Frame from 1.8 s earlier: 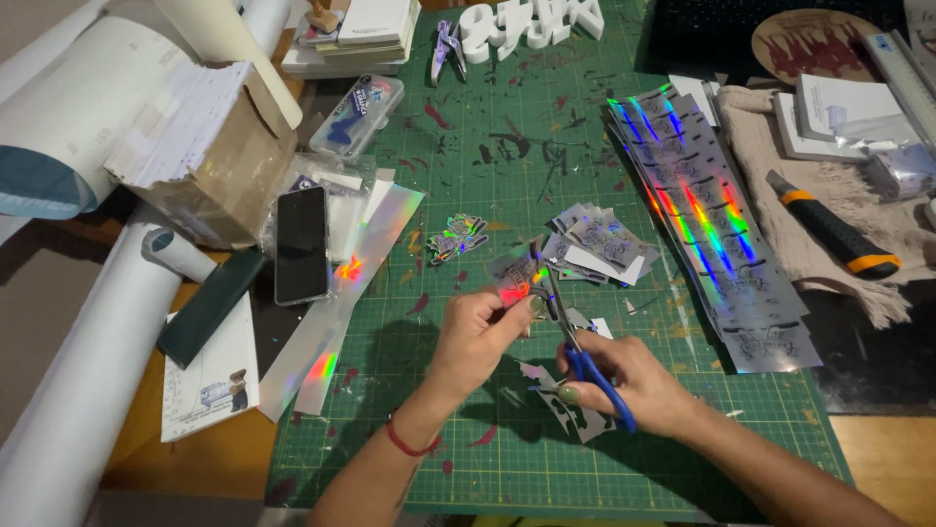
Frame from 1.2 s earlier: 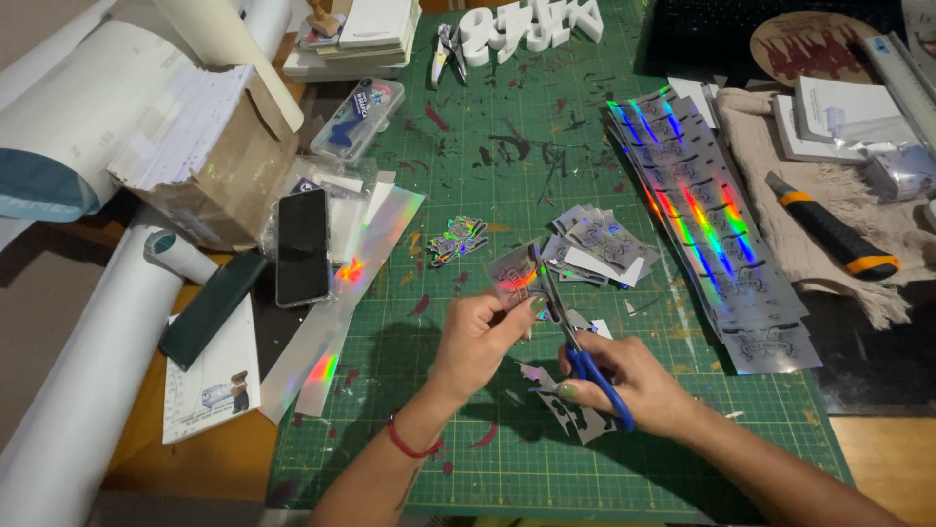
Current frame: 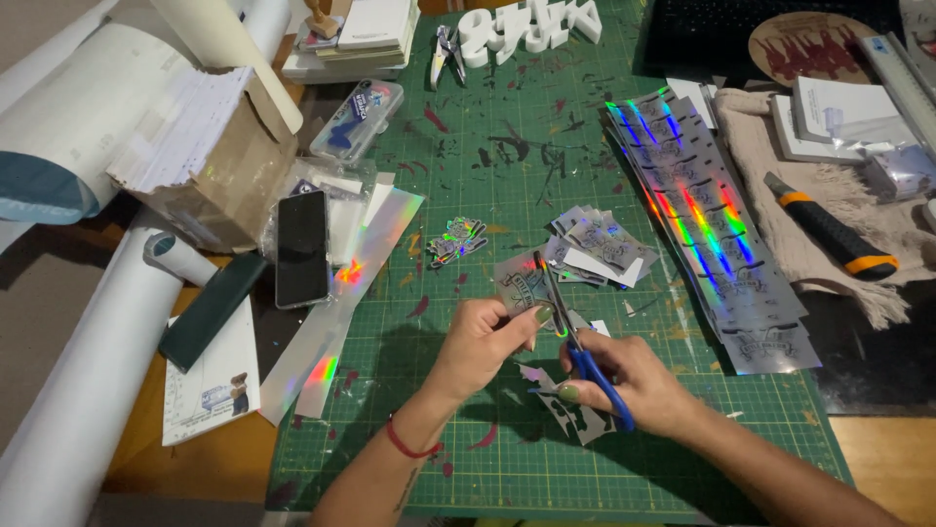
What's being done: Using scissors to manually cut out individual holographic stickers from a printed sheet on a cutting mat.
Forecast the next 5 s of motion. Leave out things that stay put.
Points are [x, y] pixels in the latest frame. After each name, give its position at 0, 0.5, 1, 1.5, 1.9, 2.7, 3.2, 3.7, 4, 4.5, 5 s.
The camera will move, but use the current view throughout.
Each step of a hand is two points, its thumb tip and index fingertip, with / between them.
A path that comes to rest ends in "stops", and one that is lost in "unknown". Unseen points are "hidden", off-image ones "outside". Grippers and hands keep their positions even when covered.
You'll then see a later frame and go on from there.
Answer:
holographic printed sticker piece: [524, 283] [529, 288] [528, 289] [527, 287] [526, 291] [528, 302] stops
left hand: [543, 314]/[532, 350] [548, 318]/[537, 355] [550, 322]/[538, 360] [543, 327]/[523, 358] [529, 306]/[510, 335] [532, 306]/[506, 345] [538, 313]/[523, 341] [545, 315]/[534, 349] [550, 317]/[525, 360] [548, 316]/[526, 355] [544, 312]/[515, 352]

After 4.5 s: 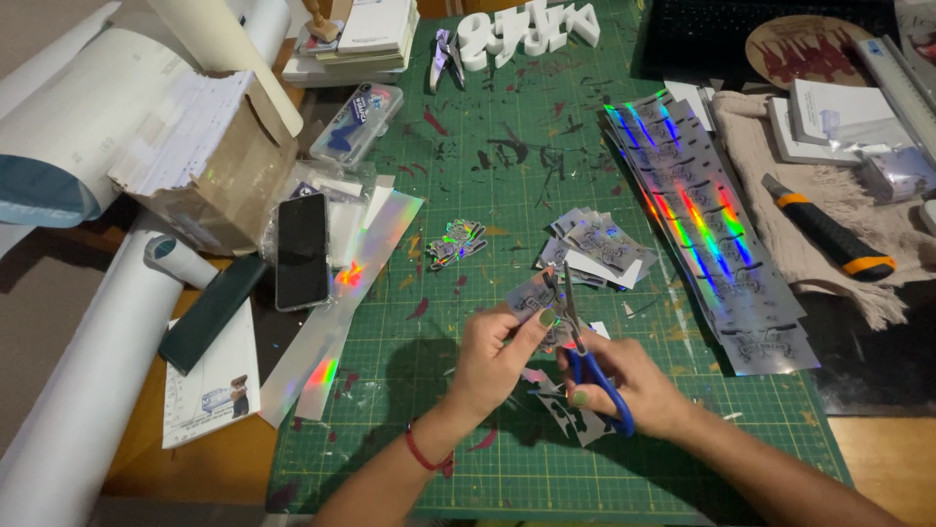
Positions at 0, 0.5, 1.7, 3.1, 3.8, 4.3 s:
holographic printed sticker piece: [537, 306] [534, 303] [540, 308] [554, 318] [546, 315] [541, 318]
left hand: [548, 318]/[526, 357] [545, 314]/[515, 355] [547, 323]/[543, 348] [565, 332]/[555, 368] [556, 333]/[526, 369] [551, 331]/[509, 360]

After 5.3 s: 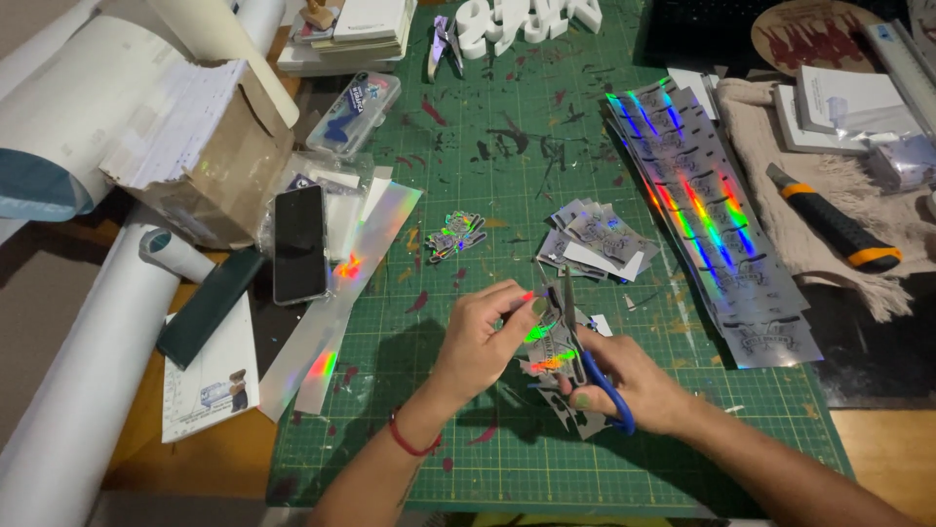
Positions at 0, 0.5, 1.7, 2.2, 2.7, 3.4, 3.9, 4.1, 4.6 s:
blue-handled scissors: [582, 354] [582, 352] [583, 349] [584, 346] [585, 347] [582, 352] [586, 345] [598, 316] [581, 337]
holographic printed sticker piece: [547, 335] [548, 333] [553, 339] [552, 337] [553, 346] [527, 354] [518, 336] [545, 285] [516, 285]
left hand: [539, 305]/[521, 334] [540, 303]/[533, 328] [545, 306]/[528, 336] [543, 305]/[533, 332] [549, 314]/[553, 328] [532, 315]/[503, 337] [525, 307]/[497, 328] [534, 388]/[535, 280] [533, 300]/[545, 330]
right hand: [576, 395]/[553, 378] [575, 392]/[554, 374] [575, 392]/[556, 374] [570, 389]/[553, 366] [576, 386]/[568, 375] [579, 394]/[575, 385] [582, 381]/[576, 381] [580, 359]/[582, 356] [565, 373]/[571, 370]

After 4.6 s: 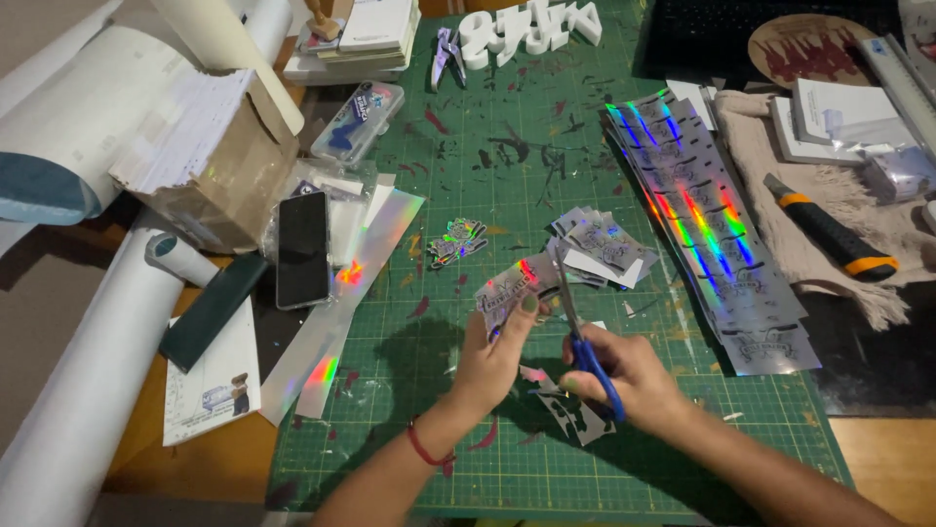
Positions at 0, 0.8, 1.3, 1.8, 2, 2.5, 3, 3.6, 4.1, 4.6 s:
blue-handled scissors: [581, 343] [578, 351] [579, 349] [580, 349] [579, 349] [576, 350] [577, 351] [574, 360] stops
holographic printed sticker piece: [516, 290] [523, 300] [526, 307] [523, 302] [519, 300] [520, 295] [521, 289] [530, 281] [533, 279] [543, 283]
left hand: [533, 305]/[545, 335] [540, 306]/[551, 321] [543, 310]/[556, 314] [541, 306]/[554, 304] [538, 305]/[550, 301] [535, 302]/[536, 331] [533, 303]/[537, 325] [531, 304]/[529, 319] [532, 303]/[524, 321] [546, 313]/[529, 333]
right hand: [564, 378]/[571, 375] [568, 391]/[557, 371] [567, 388]/[558, 373] [570, 387]/[565, 374] [571, 386]/[568, 378] [572, 391]/[566, 382] [573, 393]/[567, 384] [567, 401]/[565, 391] [564, 405]/[563, 394] [572, 410]/[556, 388]

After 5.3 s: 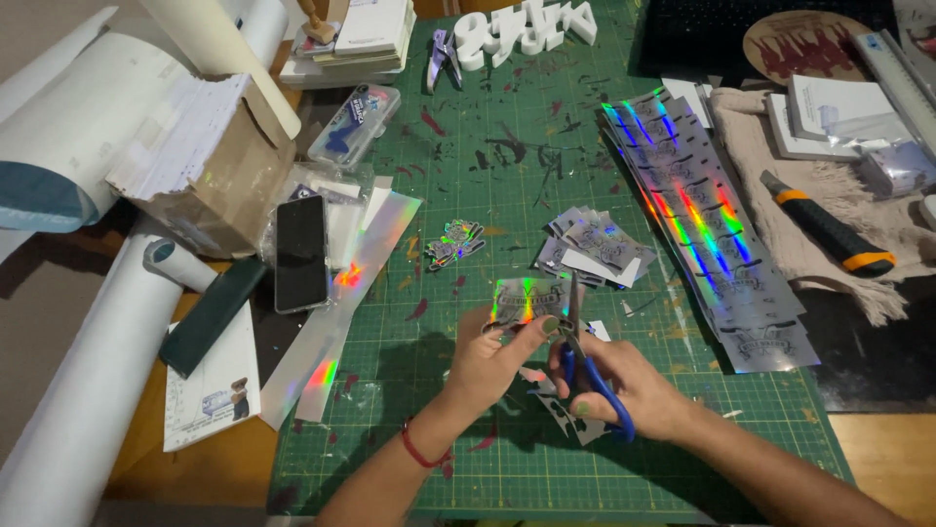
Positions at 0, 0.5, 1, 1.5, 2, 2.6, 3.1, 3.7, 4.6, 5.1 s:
left hand: [551, 319]/[558, 314] [544, 325]/[558, 349] [505, 316]/[546, 310] [543, 331]/[554, 323] [535, 318]/[541, 352] [545, 321]/[547, 357] [537, 318]/[530, 358] [529, 323]/[504, 347] [548, 316]/[541, 344] [547, 315]/[547, 333]
right hand: [577, 403]/[554, 381] [587, 404]/[558, 381] [580, 398]/[561, 379] [579, 395]/[570, 381] [591, 400]/[579, 387] [582, 396]/[569, 384] [589, 402]/[577, 389] [587, 401]/[587, 390] [585, 398]/[566, 384] [588, 399]/[573, 384]

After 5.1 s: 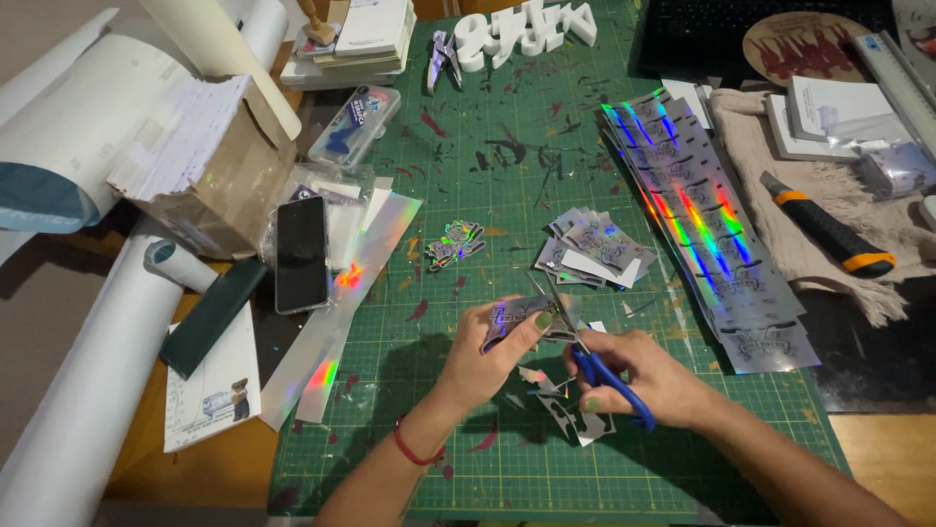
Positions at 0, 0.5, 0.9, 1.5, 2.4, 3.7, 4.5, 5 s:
holographic printed sticker piece: [524, 318] [531, 322] [529, 319] [533, 314] [540, 321] [567, 339] [558, 341] [550, 336]
left hand: [546, 318]/[546, 336] [554, 322]/[570, 313] [549, 321]/[560, 321] [548, 321]/[528, 351] [529, 302]/[534, 313] [554, 328]/[556, 335] [540, 323]/[538, 336] [530, 319]/[530, 334]

